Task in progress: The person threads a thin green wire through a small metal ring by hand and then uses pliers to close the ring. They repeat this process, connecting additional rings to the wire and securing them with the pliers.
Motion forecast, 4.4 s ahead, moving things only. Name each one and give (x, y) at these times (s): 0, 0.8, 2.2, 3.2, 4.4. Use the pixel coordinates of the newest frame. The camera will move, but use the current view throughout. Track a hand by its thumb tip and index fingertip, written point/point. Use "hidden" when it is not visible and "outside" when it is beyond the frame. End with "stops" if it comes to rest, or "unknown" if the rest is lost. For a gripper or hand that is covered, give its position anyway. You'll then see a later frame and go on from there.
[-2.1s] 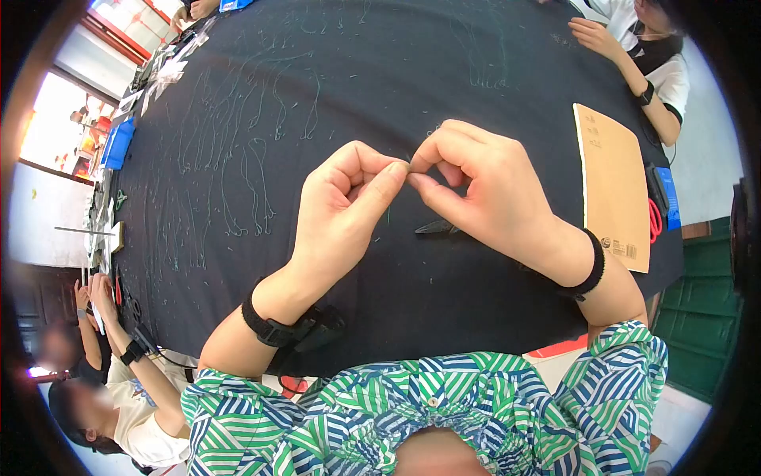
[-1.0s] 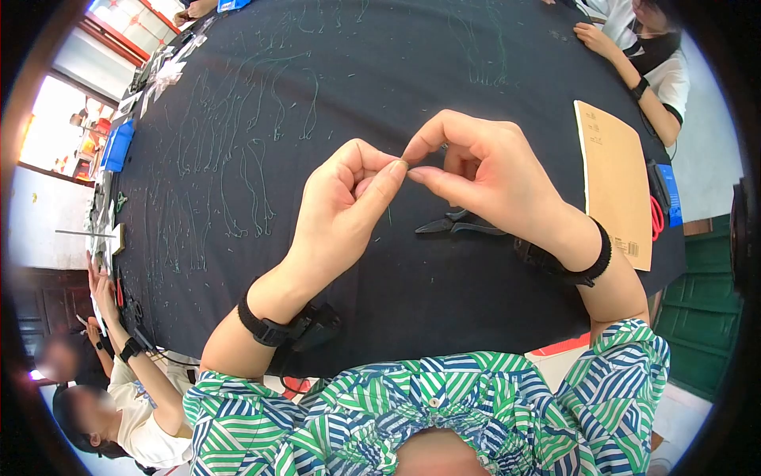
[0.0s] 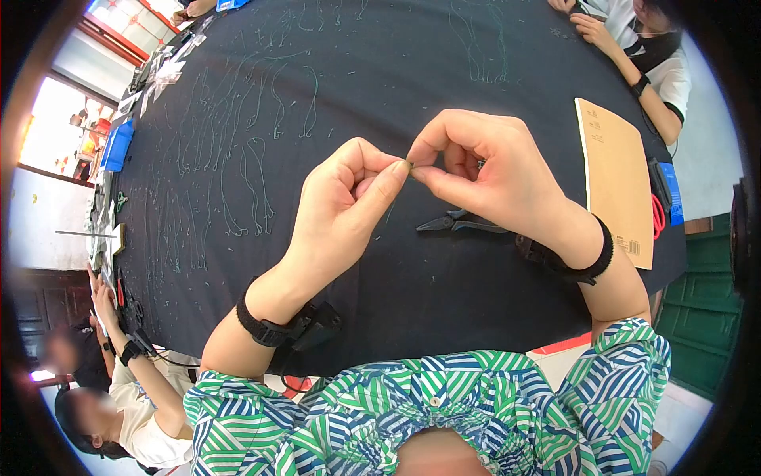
thin green wire with metal hook: (409, 167) (409, 166) (405, 165) (394, 162) (395, 164)
left hand: (403, 170)/(397, 179) (402, 170)/(399, 171) (398, 165)/(394, 170) (377, 157)/(369, 159) (383, 160)/(375, 163)

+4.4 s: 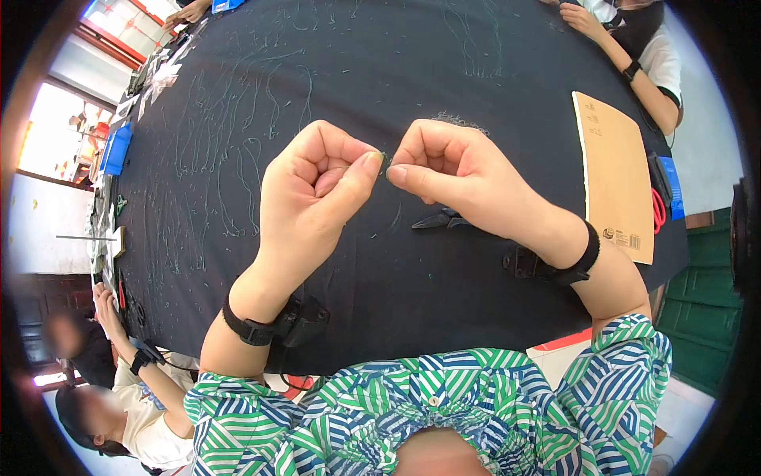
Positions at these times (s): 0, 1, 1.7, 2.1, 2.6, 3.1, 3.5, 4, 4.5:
thin green wire with metal hook: (388, 162) (409, 172) (406, 169) (396, 160) (406, 166) (396, 161) stops
left hand: (375, 159)/(367, 162) (391, 177)/(379, 177) (386, 174)/(375, 176) (377, 161)/(368, 161) (387, 175)/(379, 168) (381, 169)/(375, 163) (387, 171)/(378, 166) (393, 177)/(384, 172) (387, 167)/(378, 164)
right hand: (396, 176)/(404, 181) (412, 158)/(416, 158) (414, 157)/(415, 147) (409, 178)/(420, 181) (413, 151)/(416, 151) (416, 169)/(417, 164) (408, 160)/(414, 163) (419, 166)/(424, 154) (412, 176)/(423, 174)

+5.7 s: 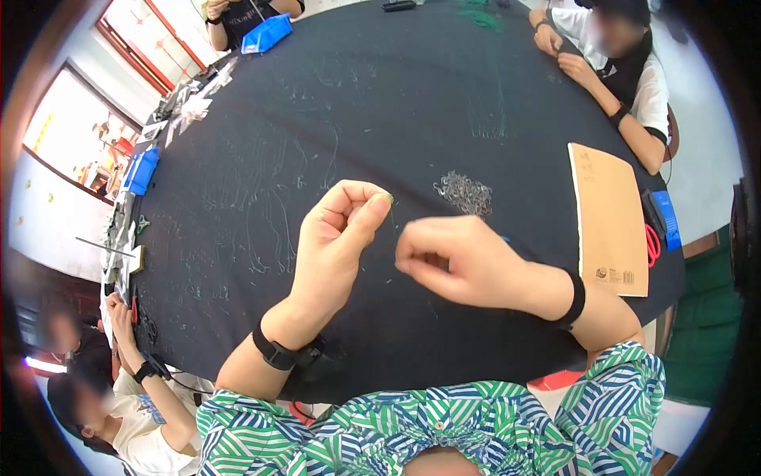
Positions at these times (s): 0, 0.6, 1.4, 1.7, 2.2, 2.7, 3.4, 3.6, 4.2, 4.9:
black pliers with blue-tipped handles: hidden hidden (450, 247) (435, 202) (433, 213) (510, 137) (558, 119) (498, 162) (443, 268) (450, 264)
thin green wire with metal hook: (392, 205) (362, 188) (371, 187) (377, 191) (377, 192) (402, 156) (376, 155) (348, 169) (405, 196) (417, 217)
left hand: (379, 200)/(382, 198) (348, 180)/(357, 190) (362, 184)/(363, 185) (368, 194)/(365, 194) (372, 199)/(366, 198) (359, 190)/(353, 194) (333, 179)/(330, 184) (337, 177)/(334, 181) (383, 208)/(383, 200) (406, 227)/(403, 218)
right hand: (413, 266)/(416, 262) (433, 286)/(421, 249) (474, 263)/(487, 243) (473, 247)/(490, 223) (460, 248)/(476, 227) (526, 154)/(545, 149) (560, 126)/(575, 128) (512, 180)/(527, 171) (462, 272)/(470, 260) (428, 224)/(436, 226)

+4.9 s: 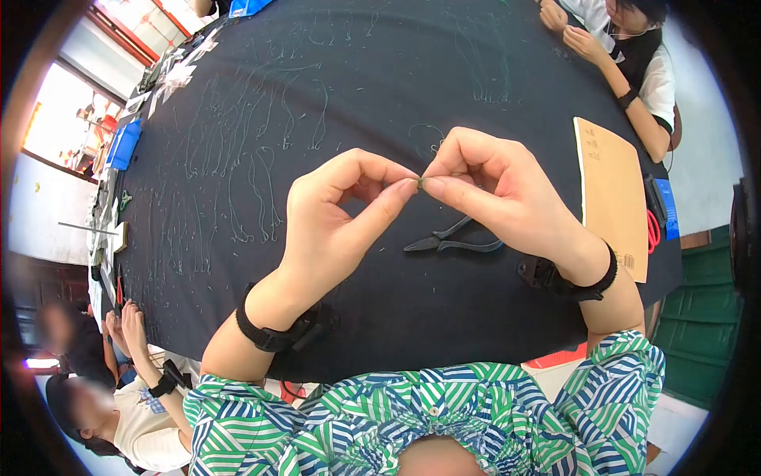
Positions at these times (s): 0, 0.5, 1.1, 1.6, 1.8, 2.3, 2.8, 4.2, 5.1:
thin green wire with metal hook: (421, 180) (430, 167) (489, 122) (530, 111) (508, 126) (473, 112) (458, 106) (457, 115) (470, 117)
left hand: (407, 190)/(404, 181) (408, 185)/(408, 180) (425, 167)/(423, 166) (507, 139)/(503, 108) (511, 145)/(501, 133) (440, 122)/(445, 124) (444, 133)/(447, 132) (426, 105)/(430, 103) (449, 135)/(442, 128)
right hand: (434, 187)/(442, 190) (471, 153)/(471, 148) (541, 106)/(544, 97) (555, 127)/(556, 117) (534, 134)/(537, 127) (516, 134)/(519, 133) (489, 104)/(475, 108) (489, 140)/(474, 141) (503, 132)/(490, 130)

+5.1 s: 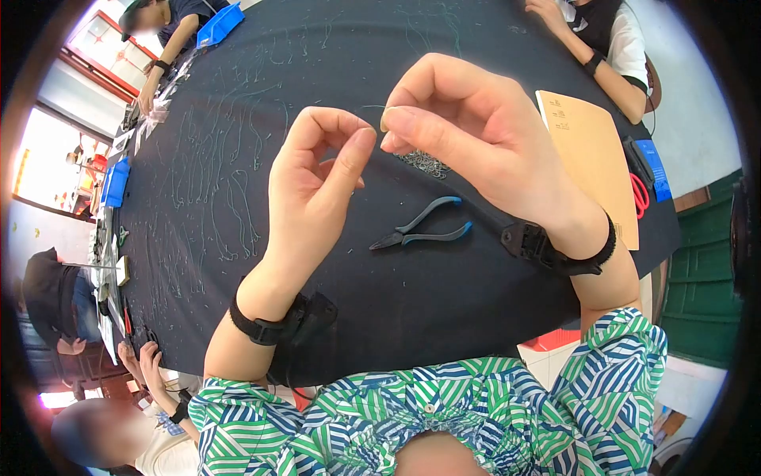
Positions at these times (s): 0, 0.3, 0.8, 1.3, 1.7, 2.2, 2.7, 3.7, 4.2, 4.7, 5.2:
thin green wire with metal hook: (379, 117) (386, 119) (368, 109) (402, 119) (434, 108) (420, 111) (393, 114) (353, 118) (341, 125) (342, 158) (335, 178)
left hand: (369, 137)/(365, 131) (379, 151)/(370, 145) (381, 163)/(368, 148) (383, 183)/(371, 169) (404, 187)/(402, 180) (409, 184)/(407, 177) (387, 159)/(386, 125) (350, 122)/(342, 127) (314, 120)/(319, 114) (321, 165)/(312, 163) (315, 185)/(307, 171)
right hand: (400, 125)/(393, 125) (410, 114)/(404, 114) (412, 110)/(411, 107) (431, 87)/(423, 79) (467, 59)/(460, 52) (444, 82)/(432, 69) (417, 112)/(409, 92) (369, 129)/(352, 124) (359, 138)/(372, 143) (349, 168)/(368, 172) (353, 183)/(367, 187)

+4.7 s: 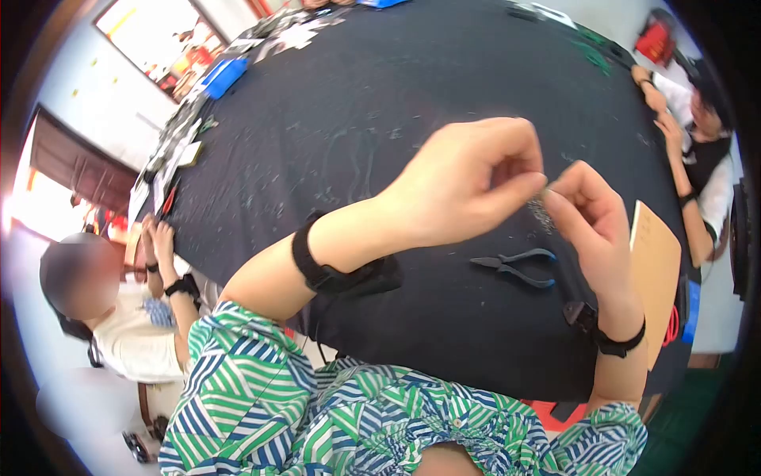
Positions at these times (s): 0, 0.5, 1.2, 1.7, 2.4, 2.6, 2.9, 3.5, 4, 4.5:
thin green wire with metal hook: (548, 187) (534, 197) (535, 184) (340, 52) (348, 17) (353, 47) (356, 77) hidden hidden hidden
thin green wire with metal hook: hidden hidden hidden (601, 139) (601, 139) (601, 139) (601, 139) (601, 139) (601, 139) (590, 175)
left hand: (534, 182)/(525, 175) (524, 195)/(519, 179) (502, 176)/(505, 168) (334, 34)/(324, 41) outside (356, 29)/(351, 28) (363, 60)/(357, 59) (351, 57)/(362, 48) (453, 160)/(472, 140) (477, 240)/(499, 227)
right hand: (548, 197)/(556, 208) (540, 209)/(547, 218) (550, 218)/(552, 192) (559, 263)/(557, 249) (566, 237)/(563, 228) (566, 228)/(563, 222) (574, 222)/(574, 216) (582, 226)/(581, 218) (610, 178)/(611, 170) (589, 197)/(593, 195)

